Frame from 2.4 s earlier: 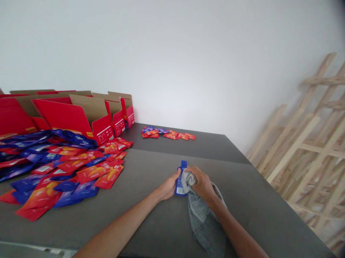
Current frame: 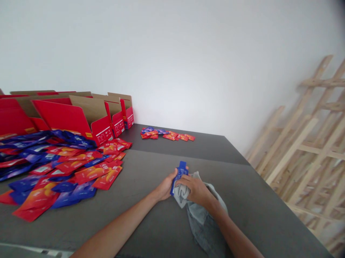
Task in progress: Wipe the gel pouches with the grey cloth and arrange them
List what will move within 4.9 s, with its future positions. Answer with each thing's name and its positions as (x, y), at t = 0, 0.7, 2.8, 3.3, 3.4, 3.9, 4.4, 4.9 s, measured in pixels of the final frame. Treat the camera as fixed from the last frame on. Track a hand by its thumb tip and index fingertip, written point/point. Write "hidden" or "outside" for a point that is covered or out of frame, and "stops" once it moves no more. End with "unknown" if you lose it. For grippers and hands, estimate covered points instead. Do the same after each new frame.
blue gel pouch: (178, 177) (177, 180) (39, 134) hidden hidden hidden hidden hidden
left hand: (178, 168)/(188, 169) (178, 169)/(188, 170) (42, 126)/(43, 122) unknown
right hand: (186, 188)/(176, 185) (191, 182)/(180, 176) (193, 184)/(183, 175) (193, 184)/(183, 175) (193, 183)/(183, 175) (193, 185)/(182, 176) (192, 187)/(181, 178) (191, 188)/(179, 179)

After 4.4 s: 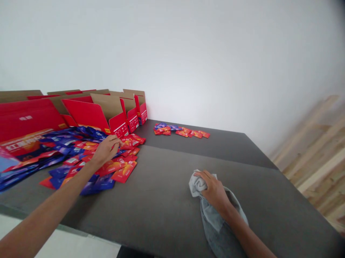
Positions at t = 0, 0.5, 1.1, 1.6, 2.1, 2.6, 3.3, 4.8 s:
red gel pouch: hidden hidden (167, 132) (168, 135) (169, 135) (181, 146) (195, 176) (194, 170)
left hand: (121, 145)/(123, 148) (163, 156)/(168, 158) (171, 137)/(170, 133) (174, 139)/(167, 134) (173, 138)/(171, 136) (178, 143)/(180, 147) (192, 171)/(195, 168) (190, 166)/(195, 163)

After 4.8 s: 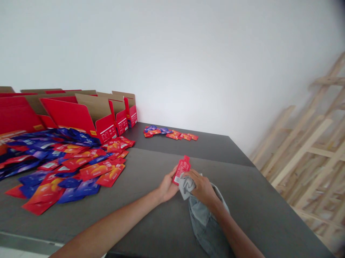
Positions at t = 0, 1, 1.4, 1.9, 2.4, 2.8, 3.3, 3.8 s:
red gel pouch: (182, 171) (184, 171) (183, 175) (182, 182) (127, 131) hidden hidden hidden
left hand: (179, 168)/(183, 165) (183, 171)/(187, 166) (183, 172)/(189, 168) (186, 177)/(190, 170) (124, 133)/(126, 130) (112, 137)/(110, 140) (134, 143)/(133, 141) (152, 140)/(150, 136)
right hand: (193, 185)/(182, 178) (191, 187)/(180, 182) (192, 184)/(183, 178) (195, 181)/(186, 175) (195, 187)/(182, 182) (194, 187)/(182, 182) (192, 190)/(180, 183) (190, 191)/(179, 185)

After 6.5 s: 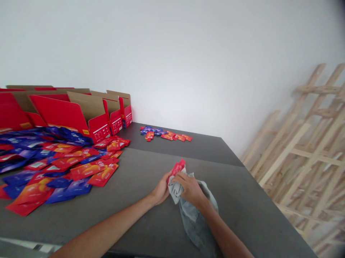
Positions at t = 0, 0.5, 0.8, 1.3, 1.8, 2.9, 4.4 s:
red gel pouch: (177, 171) (176, 174) (176, 175) (176, 172) (176, 178) (176, 171) (176, 172)
left hand: (174, 172)/(178, 178) (176, 172)/(182, 178) (175, 172)/(181, 177) (173, 171)/(178, 176) (175, 172)/(182, 177) (175, 170)/(178, 167) (173, 169)/(179, 169)
right hand: (180, 186)/(172, 184) (186, 182)/(176, 178) (187, 181)/(176, 176) (183, 186)/(173, 183) (192, 179)/(184, 173) (184, 185)/(175, 181) (180, 187)/(171, 185)

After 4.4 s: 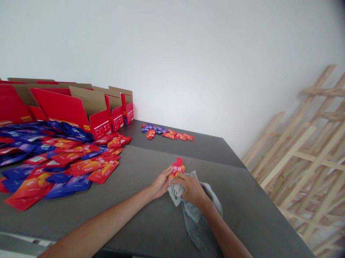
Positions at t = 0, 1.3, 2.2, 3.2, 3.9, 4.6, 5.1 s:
red gel pouch: (150, 134) (150, 134) (150, 134) (158, 140) (181, 163) (180, 176) (179, 173)
right hand: (180, 186)/(171, 184) (185, 186)/(173, 182) (184, 187)/(173, 181) (181, 189)/(172, 184) (187, 181)/(178, 174) (191, 179)/(182, 171) (188, 179)/(180, 173)

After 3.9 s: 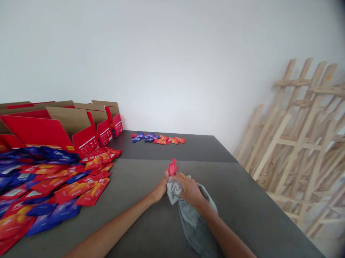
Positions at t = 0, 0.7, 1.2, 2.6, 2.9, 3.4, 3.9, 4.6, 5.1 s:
red gel pouch: (172, 171) (172, 185) (170, 182) (171, 188) (168, 179) (166, 181) (168, 188) (169, 191) (167, 190)
left hand: (167, 170)/(176, 175) (170, 176)/(181, 181) (170, 175)/(180, 178) (173, 175)/(180, 180) (168, 172)/(176, 173) (172, 173)/(172, 169) (173, 174)/(177, 174) (172, 175)/(179, 176) (171, 174)/(177, 172)
right hand: (182, 186)/(173, 181) (185, 183)/(176, 177) (183, 184)/(174, 179) (187, 178)/(180, 172) (180, 188)/(171, 185) (183, 186)/(174, 182) (184, 183)/(175, 178) stops

